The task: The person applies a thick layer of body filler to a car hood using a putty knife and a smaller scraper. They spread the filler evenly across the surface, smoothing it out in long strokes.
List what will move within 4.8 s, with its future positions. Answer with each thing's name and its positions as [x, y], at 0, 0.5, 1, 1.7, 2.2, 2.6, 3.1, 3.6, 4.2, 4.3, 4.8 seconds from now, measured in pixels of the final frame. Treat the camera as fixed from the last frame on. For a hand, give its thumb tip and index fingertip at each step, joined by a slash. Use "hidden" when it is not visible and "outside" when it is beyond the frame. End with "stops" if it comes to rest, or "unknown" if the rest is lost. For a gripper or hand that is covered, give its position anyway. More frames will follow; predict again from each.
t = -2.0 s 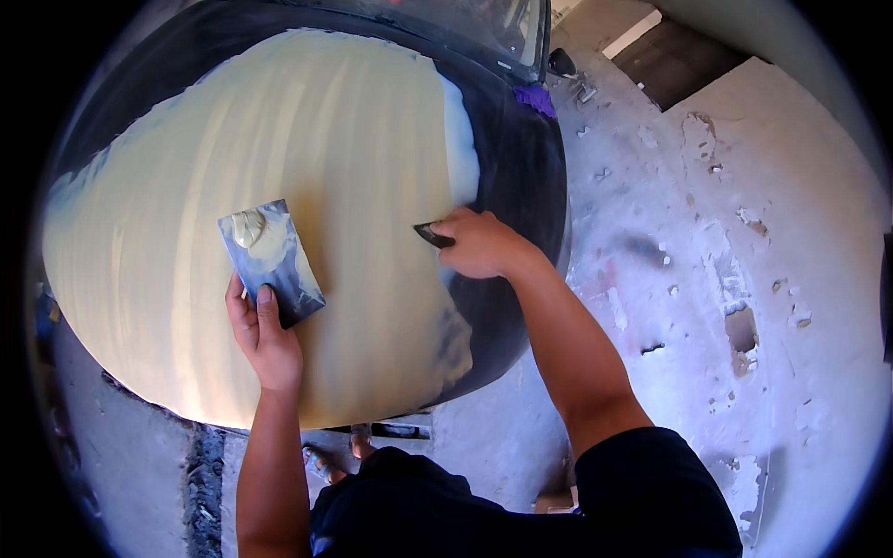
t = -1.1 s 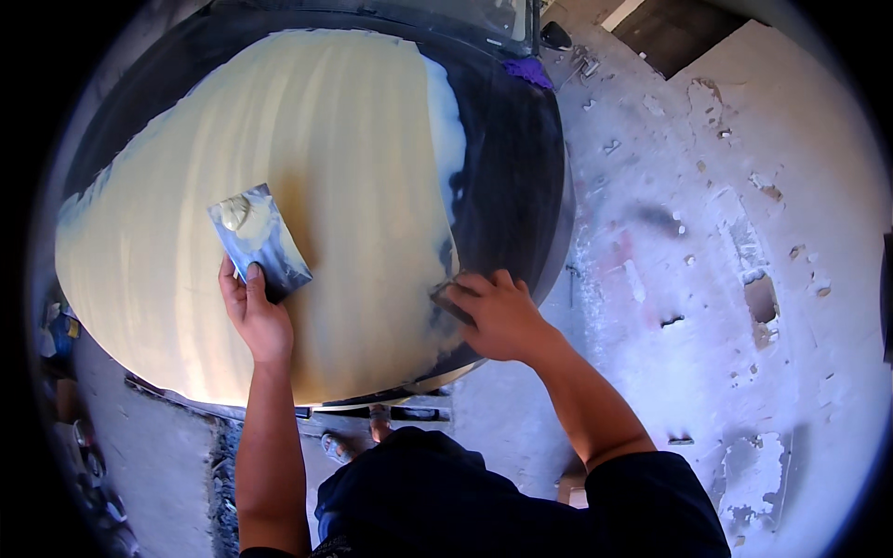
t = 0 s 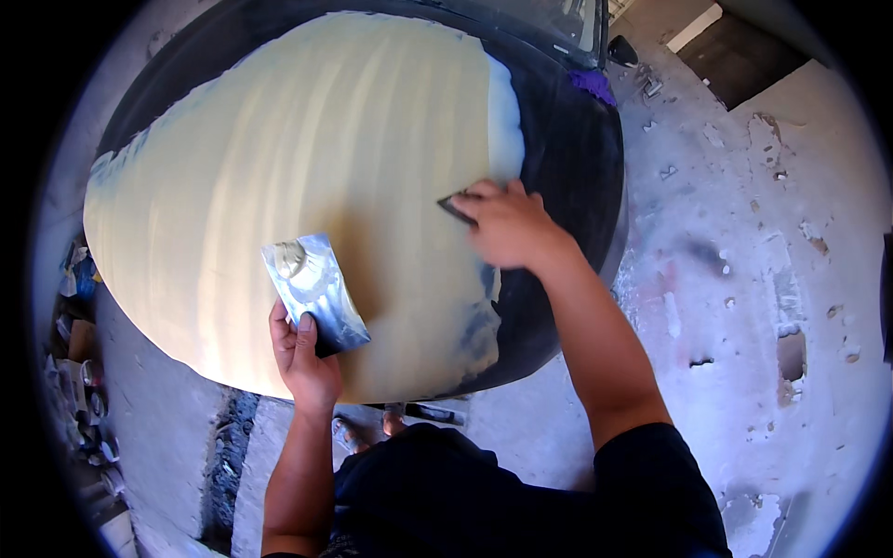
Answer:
wide shiny metal putty blade with filler blob: [315, 293] [325, 290] [300, 291] [309, 290] [427, 327] [347, 316] [343, 331] stops
small dark scraper: [462, 208] [503, 326] [513, 297] [519, 320] [506, 323] [528, 263] [504, 304] [486, 256] [525, 330] [523, 295] [509, 317]
left hand: [306, 317]/[292, 286] [313, 315]/[300, 284] [292, 319]/[277, 286] [302, 317]/[286, 288] [424, 359]/[396, 326] [350, 346]/[324, 321] [344, 358]/[319, 336] [344, 356]/[321, 334] [344, 355]/[321, 333] [343, 356]/[319, 333] [342, 362]/[317, 339]
right hand: [482, 230]/[463, 200] [517, 360]/[490, 327] [531, 327]/[507, 294] [538, 351]/[511, 320] [511, 364]/[504, 328] [532, 296]/[523, 262] [517, 332]/[498, 305] [503, 283]/[489, 255] [534, 351]/[517, 326] [533, 325]/[518, 298] [521, 345]/[504, 318]

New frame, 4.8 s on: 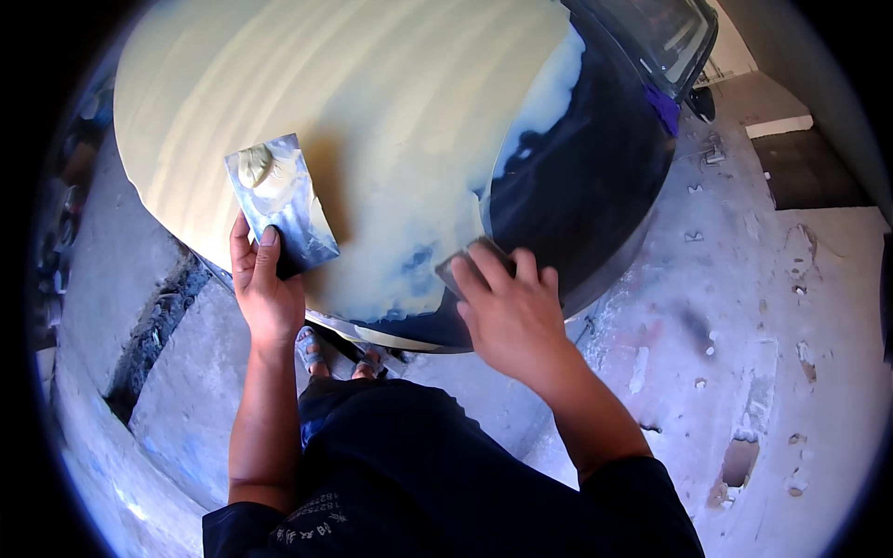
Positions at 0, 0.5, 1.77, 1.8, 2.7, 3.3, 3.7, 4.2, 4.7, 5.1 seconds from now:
small dark scraper: [472, 268] [478, 216] [502, 295] [506, 285] [523, 185] [520, 271] [514, 210] [514, 200] [538, 197] [512, 241]
right hand: [471, 305]/[465, 266] [477, 268]/[478, 223] [505, 323]/[499, 287] [508, 313]/[503, 275] [525, 222]/[525, 183] [526, 298]/[519, 264] [518, 250]/[512, 215] [519, 240]/[516, 202] [537, 238]/[532, 200] [513, 271]/[507, 232]

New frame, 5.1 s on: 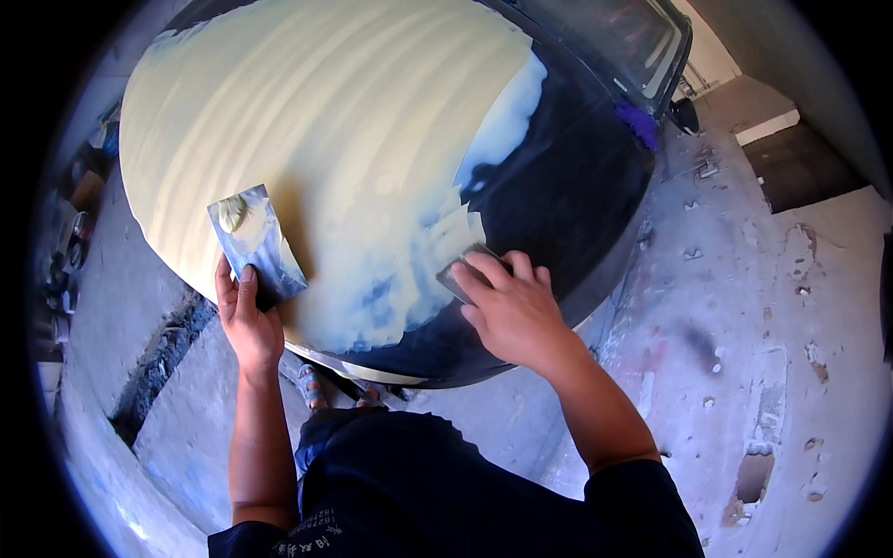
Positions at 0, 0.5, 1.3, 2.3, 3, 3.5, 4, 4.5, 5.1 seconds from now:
small dark scraper: [470, 273] [424, 236] [447, 259] [506, 234] [504, 212] [519, 213] [500, 288] [481, 286] [470, 248]
right hand: [473, 303]/[466, 265] [429, 266]/[424, 234] [457, 293]/[446, 257] [506, 273]/[500, 236] [510, 249]/[503, 216] [523, 244]/[517, 215] [505, 318]/[497, 285] [485, 318]/[482, 282] [478, 276]/[479, 245]

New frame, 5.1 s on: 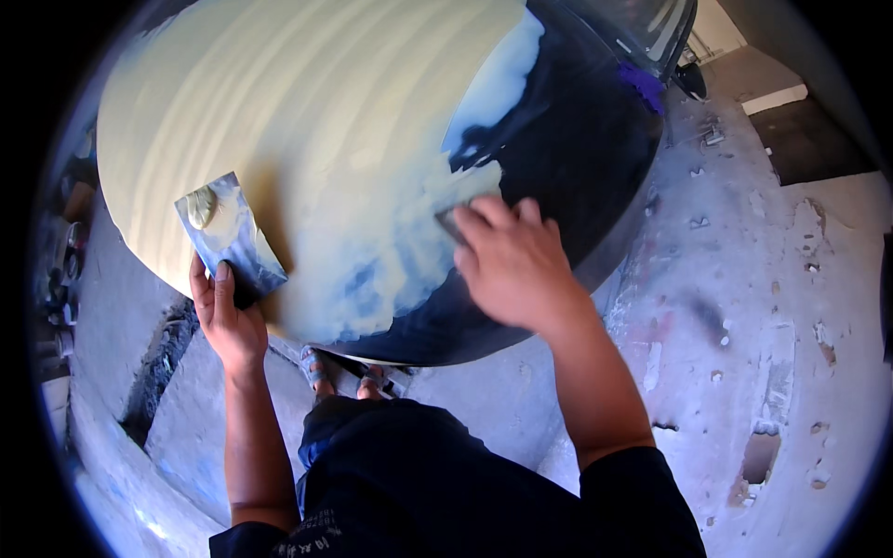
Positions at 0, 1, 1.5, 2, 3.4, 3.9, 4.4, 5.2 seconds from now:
wide shiny metal putty blade with filler blob: [232, 239] [233, 235] [228, 242] [317, 240] [464, 265] [476, 379] [419, 364] [223, 153]
small dark scraper: [462, 222] [480, 293] [495, 219] [507, 285] [506, 320] [581, 358] [513, 323] [543, 234]
left hand: [220, 267]/[210, 237] [222, 265]/[213, 235] [218, 271]/[209, 241] [297, 271]/[289, 224] [431, 326]/[420, 200] [438, 364]/[493, 348] [373, 360]/[401, 310] [206, 203]/[195, 148]
right hand: [471, 252]/[472, 217] [487, 328]/[478, 290] [504, 252]/[495, 220] [508, 350]/[501, 291] [525, 332]/[530, 309] [587, 383]/[618, 330] [532, 369]/[522, 325] [526, 294]/[547, 223]

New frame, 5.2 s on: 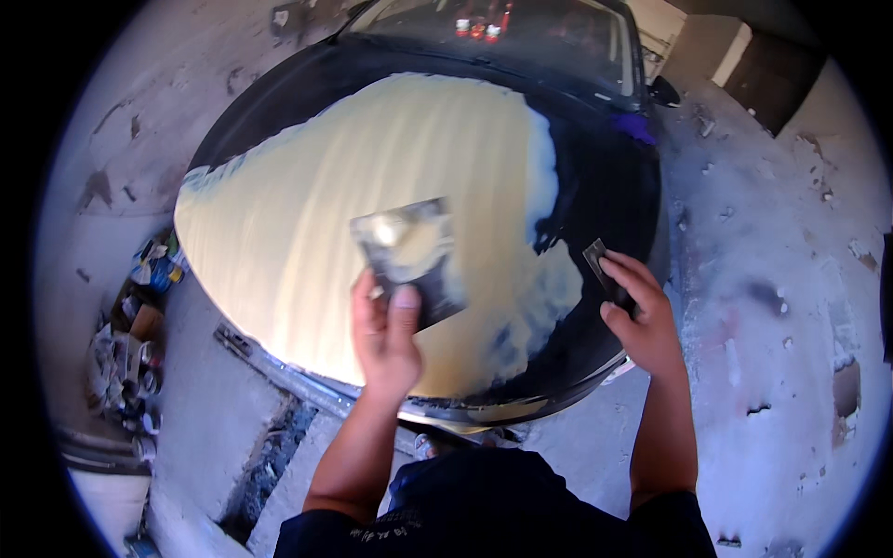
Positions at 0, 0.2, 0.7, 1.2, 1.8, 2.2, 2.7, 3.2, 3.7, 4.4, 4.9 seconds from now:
wide shiny metal putty blade with filler blob: [409, 265] [355, 294] [336, 340] [335, 346] [338, 340] [340, 339] [348, 324] [354, 313] [355, 308] [353, 303] [426, 256]
small dark scraper: [606, 271] [618, 212] [561, 107] [544, 98] [542, 103] [550, 117] [546, 142] [525, 178] [526, 225] [527, 282] [486, 298]
left hand: [404, 297]/[381, 263] [348, 308]/[332, 287] [339, 355]/[310, 342] [346, 361]/[326, 346] [353, 356]/[330, 343] [340, 362]/[324, 344] [336, 340]/[322, 322] [343, 332]/[331, 315] [344, 326]/[332, 309] [342, 320]/[331, 303] [423, 286]/[417, 262]
right hand: [608, 308]/[605, 264] [631, 236]/[620, 202] [564, 115]/[560, 107] [535, 99]/[540, 94] [529, 104]/[536, 104] [534, 120]/[540, 120] [532, 147]/[538, 146] [530, 191]/[529, 184] [537, 240]/[530, 223] [538, 305]/[532, 277] [486, 344]/[469, 296]

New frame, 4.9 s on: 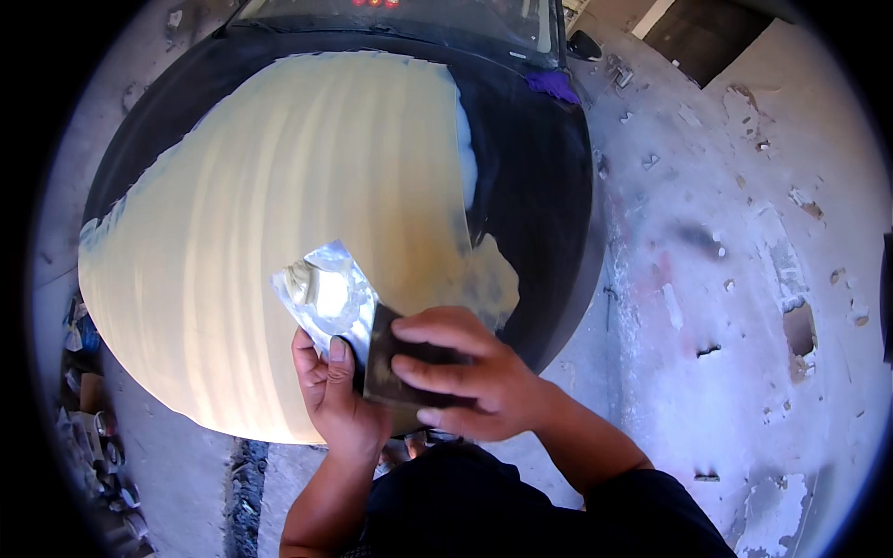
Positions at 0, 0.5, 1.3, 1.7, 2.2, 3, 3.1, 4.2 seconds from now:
wide shiny metal putty blade with filler blob: [329, 304] [269, 214] [258, 245] [264, 230] [271, 214] [279, 215] [284, 225] [297, 295]
small dark scraper: [414, 359] [501, 101] [437, 69] [421, 93] [426, 156] [455, 310] [457, 315] [444, 258]
left hand: [335, 346]/[322, 313] [260, 231]/[247, 213] [247, 259]/[235, 245] [252, 244]/[241, 229] [260, 228]/[248, 216] [268, 234]/[260, 215] [271, 239]/[264, 219] [295, 315]/[277, 295]
right hand: [427, 409]/[394, 367] [509, 118]/[504, 95] [431, 68]/[438, 66] [430, 99]/[428, 97] [441, 171]/[432, 162] [476, 345]/[455, 307] [477, 350]/[456, 310] [462, 280]/[443, 255]

